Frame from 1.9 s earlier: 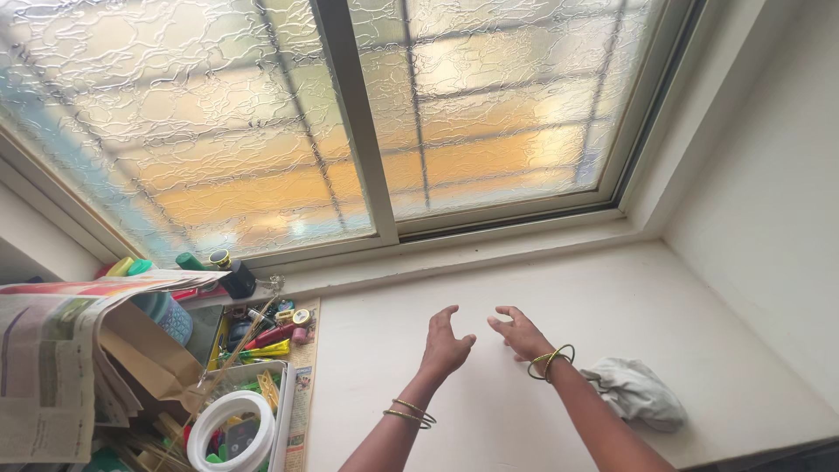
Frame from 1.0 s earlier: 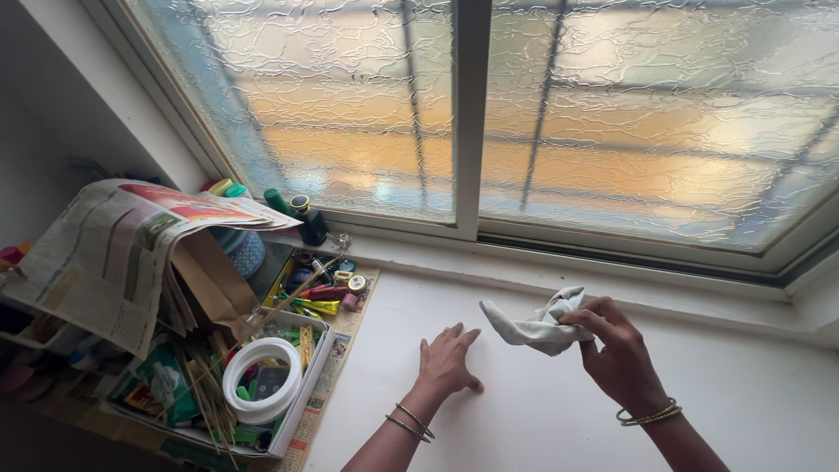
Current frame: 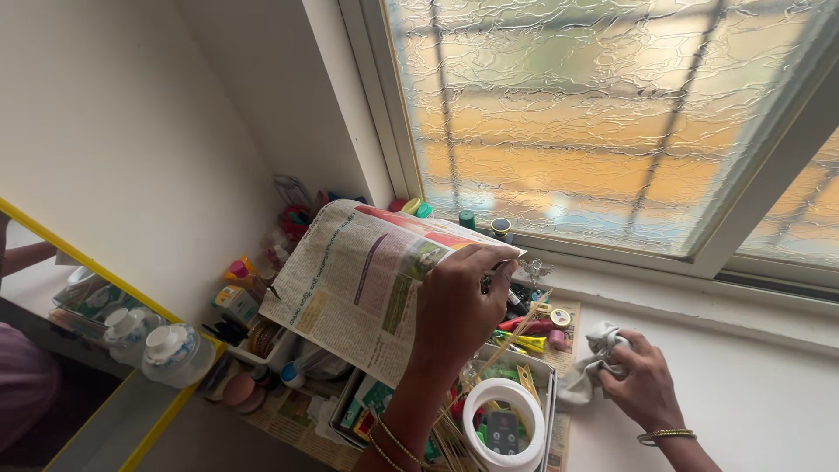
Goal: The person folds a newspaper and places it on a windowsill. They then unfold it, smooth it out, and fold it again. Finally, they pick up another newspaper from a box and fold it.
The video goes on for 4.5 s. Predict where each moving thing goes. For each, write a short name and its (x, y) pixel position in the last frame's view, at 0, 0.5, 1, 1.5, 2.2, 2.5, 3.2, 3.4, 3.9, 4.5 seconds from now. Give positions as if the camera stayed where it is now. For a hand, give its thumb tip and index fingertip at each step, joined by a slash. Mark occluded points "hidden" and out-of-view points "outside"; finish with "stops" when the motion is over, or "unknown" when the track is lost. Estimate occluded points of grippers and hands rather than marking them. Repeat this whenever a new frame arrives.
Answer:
pale grey cloth: (593, 363) (473, 413) (452, 391) stops
newspaper with red advertisement: (374, 278) (380, 274) (362, 268) (353, 267) (357, 267) (355, 268) (355, 266) (357, 264) (344, 283) (336, 300)
large newspaper spread: hidden hidden hidden hidden hidden hidden (485, 214) (486, 210) (494, 184) outside
left hand: (509, 266)/(512, 253) (508, 280)/(507, 259) (487, 274)/(451, 226) (439, 293)/(406, 241) (484, 278)/(452, 239) (473, 269)/(448, 232) (467, 219)/(426, 192) (476, 217)/(424, 178) (472, 223)/(435, 174) (672, 337)/(710, 265)
right hand: (598, 372)/(608, 362) (496, 438)/(480, 426) (505, 374)/(494, 361) (484, 278)/(478, 271) (498, 233)/(508, 248) (485, 236)/(510, 248) (483, 121)/(471, 120) (504, 117)/(492, 113) (573, 75)/(555, 72) outside

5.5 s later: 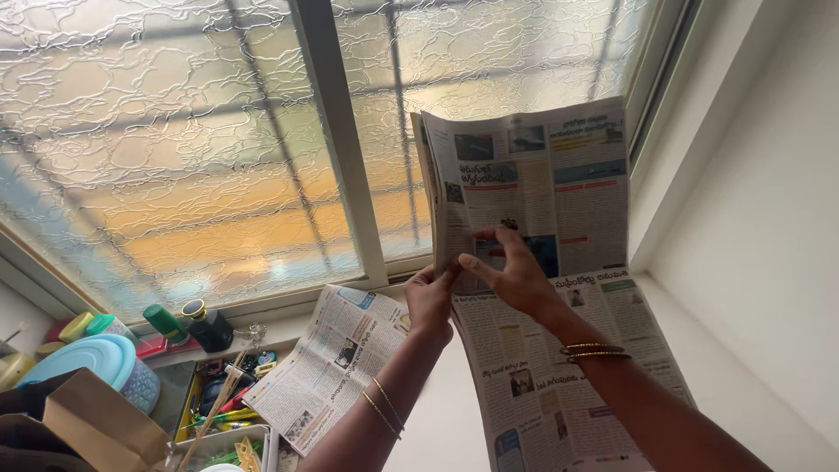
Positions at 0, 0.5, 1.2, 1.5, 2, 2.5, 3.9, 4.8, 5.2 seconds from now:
large newspaper spread: (551, 282) (524, 317) (484, 318) (510, 309) (575, 341) (576, 360) (93, 423) stops
newspaper section with archer picture: hidden hidden (428, 298) (429, 311) (406, 343) (394, 364) outside outside outside
small folded newspaper supplement: (328, 364) (328, 364) (328, 364) (328, 364) (328, 364) (328, 364) (328, 364) (325, 385) (328, 382)
left hand: (456, 260)/(459, 265) (479, 283)/(459, 292) (442, 294)/(428, 295) (407, 297)/(401, 292) (345, 314)/(339, 306) (322, 335)/(308, 314) outside outside outside
right hand: (463, 261)/(480, 235) (475, 261)/(489, 248) (465, 278)/(478, 271) (535, 273)/(548, 265) (647, 295)/(667, 281) (675, 320)/(671, 317) (343, 382)/(339, 356) (283, 465)/(297, 419) (287, 459)/(301, 433)

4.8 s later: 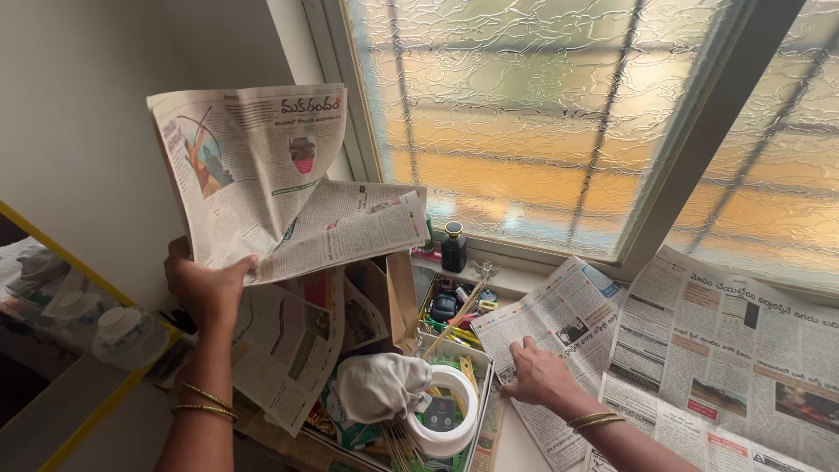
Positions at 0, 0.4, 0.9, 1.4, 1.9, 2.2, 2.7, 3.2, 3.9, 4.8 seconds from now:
newspaper with red advertisement: (288, 344) (288, 344) (264, 365) (276, 350) (278, 343) (275, 337) (261, 332) (258, 336) (243, 369) (243, 369)
newspaper section with archer picture: (282, 194) (328, 212) (328, 228) (221, 230) stops
small folded newspaper supplement: (551, 344) (551, 341) (554, 305) (303, 124) (172, 273) (197, 264) (177, 288) (172, 261) (213, 271) (284, 221)
left hand: (253, 254)/(196, 240) (254, 261)/(253, 233) (332, 324)/(275, 264) (333, 348)/(266, 280) (328, 353)/(264, 292) (359, 360)/(292, 300) (321, 321)/(312, 281) (348, 344)/(305, 285) (306, 272)/(293, 249) (304, 214)/(312, 227)
right hand: (504, 392)/(522, 360) (501, 387)/(518, 372) (560, 282)/(567, 289) (323, 182)/(307, 162) (317, 220)/(325, 220) (330, 205)/(339, 201) (346, 263)/(335, 234) (334, 224)/(338, 216) (412, 207)/(408, 198) (376, 206)/(373, 201)

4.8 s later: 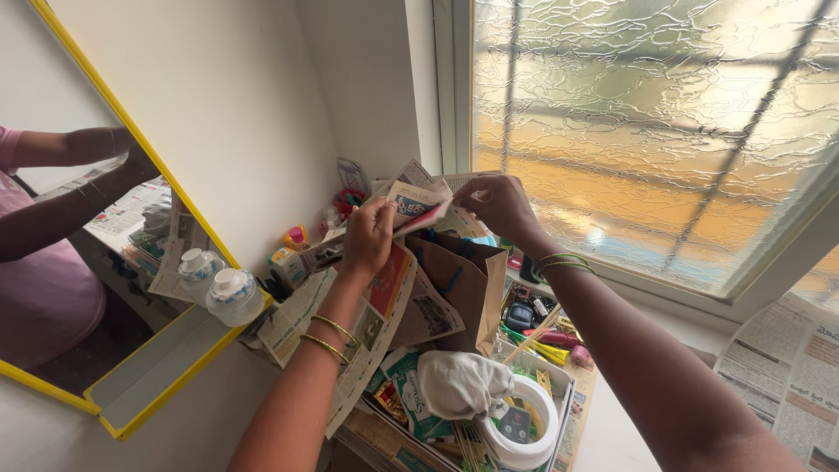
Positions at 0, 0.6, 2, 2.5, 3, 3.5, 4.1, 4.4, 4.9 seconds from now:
small folded newspaper supplement: (417, 206) (430, 229) (348, 315) (364, 312) (449, 314) stops
newspaper sheet with blue headline: hidden (384, 155) (373, 214) (367, 228) (334, 184) (157, 233) (325, 243) (549, 254) (795, 414)
left hand: (390, 200)/(393, 214) (311, 133)/(330, 150) (338, 219)/(330, 204) (308, 278)/(301, 259) (217, 190)/(212, 154) (214, 287)/(218, 276) (425, 258)/(436, 258) (605, 253)/(618, 262) outside
right hand: (457, 201)/(454, 196) (489, 189)/(486, 169) (375, 286)/(355, 262) (394, 284)/(370, 251) (406, 232)/(403, 212) (400, 238)/(383, 196) (485, 286)/(518, 168) (678, 396)/(792, 271) outside

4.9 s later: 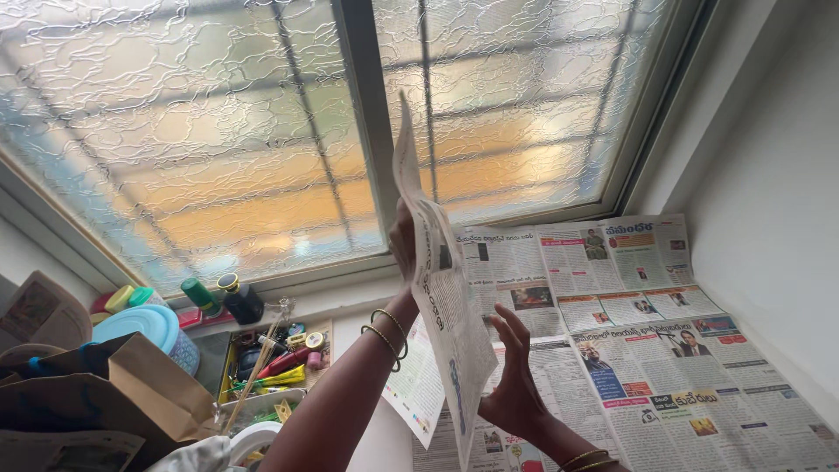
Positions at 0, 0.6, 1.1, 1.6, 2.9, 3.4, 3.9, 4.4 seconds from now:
large newspaper spread: (577, 341) (577, 341) (510, 319) (504, 351) (480, 377) (488, 374) (487, 397) (483, 386)
newspaper sheet with blue headline: (439, 308) (565, 309) (598, 338) (600, 353) (594, 369) (600, 362) (612, 368) (628, 361)
left hand: (434, 217)/(434, 229) (472, 268)/(468, 271) (439, 316)/(414, 304) (400, 370)/(399, 354) (371, 392)/(356, 367) (376, 394)/(364, 369) (373, 410)/(362, 391) (374, 405)/(368, 395)
right hand: (447, 396)/(495, 317) (619, 257)/(625, 261) (637, 286)/(662, 273) (643, 278)/(667, 265) (647, 314)/(700, 310) (653, 310)/(672, 311) (682, 338)/(670, 314) (676, 297)/(676, 295)

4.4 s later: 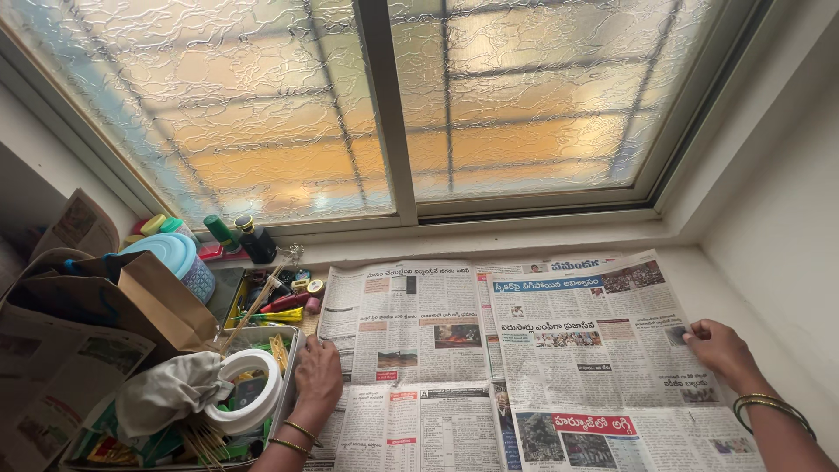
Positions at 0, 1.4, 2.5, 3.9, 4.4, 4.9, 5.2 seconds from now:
large newspaper spread: (439, 374) (471, 334) (455, 345) stops
newspaper sheet with blue headline: (606, 387) (687, 369) (711, 374) stops
left hand: (325, 364)/(323, 354) (520, 368)/(501, 326) (598, 362)/(585, 326) (615, 369)/(600, 327) (693, 418)/(651, 352) (676, 403)/(671, 355) (686, 434)/(663, 390)
right hand: (680, 334)/(682, 332) (668, 335)/(688, 310) (597, 436)/(604, 374) (646, 406)/(654, 359) (673, 360)/(697, 327) (644, 430)/(650, 377) (679, 453)/(687, 382)

